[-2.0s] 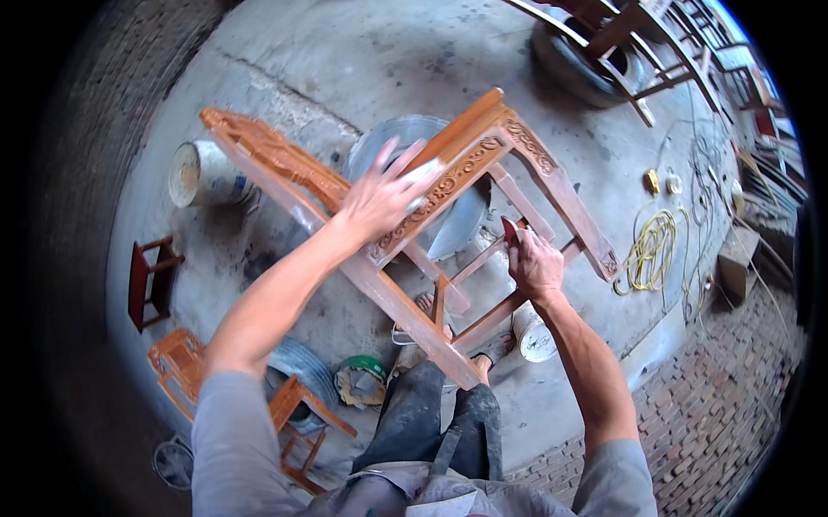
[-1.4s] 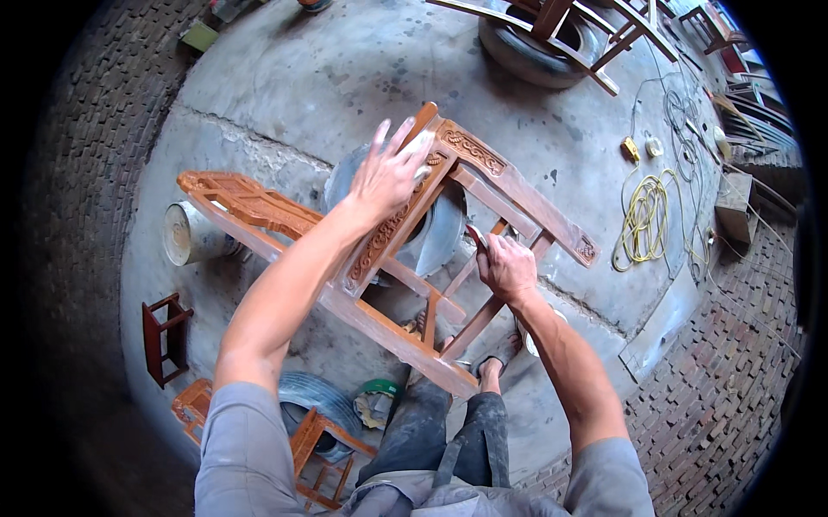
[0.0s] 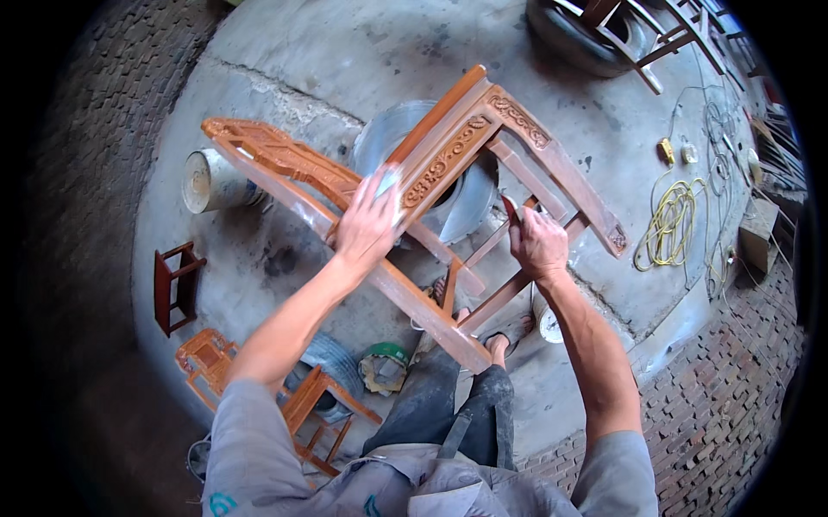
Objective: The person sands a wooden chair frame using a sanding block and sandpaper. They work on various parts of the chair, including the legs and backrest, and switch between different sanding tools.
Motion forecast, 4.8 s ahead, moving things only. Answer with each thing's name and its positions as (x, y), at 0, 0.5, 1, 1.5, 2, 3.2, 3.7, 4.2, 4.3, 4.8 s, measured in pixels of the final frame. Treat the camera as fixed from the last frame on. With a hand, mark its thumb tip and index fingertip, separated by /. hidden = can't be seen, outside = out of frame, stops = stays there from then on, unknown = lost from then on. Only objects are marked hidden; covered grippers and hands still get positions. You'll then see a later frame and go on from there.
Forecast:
folded pale sandpaper: (387, 185) (466, 82) (471, 84) (438, 107) (388, 177) (357, 231) (368, 212) (422, 135) (415, 153) (463, 100)
left hand: (402, 205)/(398, 173) (475, 119)/(468, 85) (492, 104)/(477, 70) (455, 131)/(440, 100) (400, 203)/(385, 169) (357, 263)/(354, 228) (379, 237)/(375, 202) (428, 178)/(423, 142) (431, 182)/(425, 144) (476, 123)/(472, 90)

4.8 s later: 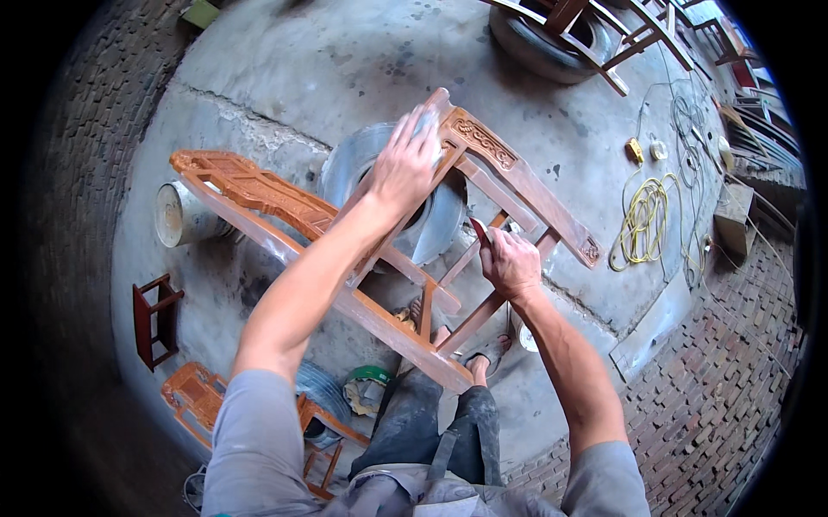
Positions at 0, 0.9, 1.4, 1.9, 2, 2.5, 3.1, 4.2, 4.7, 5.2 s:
folded pale sandpaper: (424, 124) (323, 246) (318, 262) (342, 221) (319, 271) (331, 246) (331, 281) (439, 140) (418, 139) (371, 204)
left hand: (439, 147)/(434, 113) (349, 254)/(331, 223) (340, 275)/(318, 245) (357, 248)/(340, 217) (343, 272)/(326, 242) (351, 265)/(342, 232) (340, 305)/(328, 271) (436, 142)/(448, 117) (411, 172)/(421, 136) (370, 236)/(375, 200)

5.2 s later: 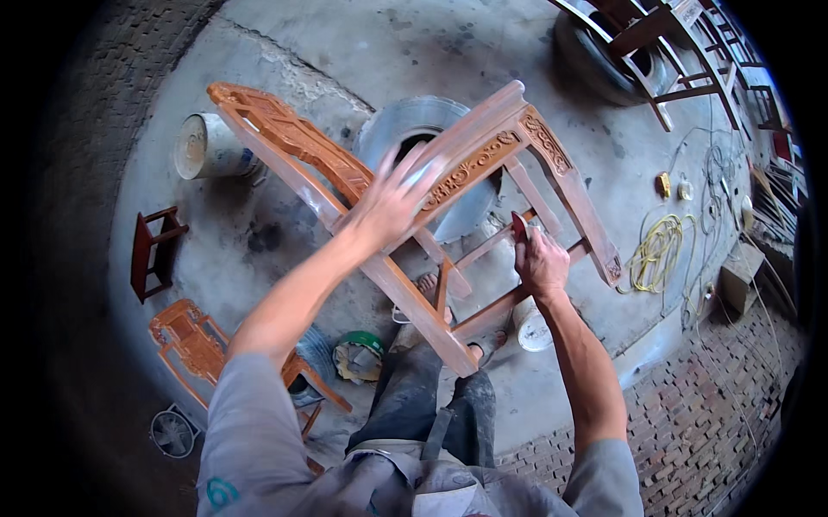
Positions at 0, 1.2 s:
folded pale sandpaper: (426, 173) (361, 217)
left hand: (415, 204)/(432, 170) (364, 237)/(371, 210)

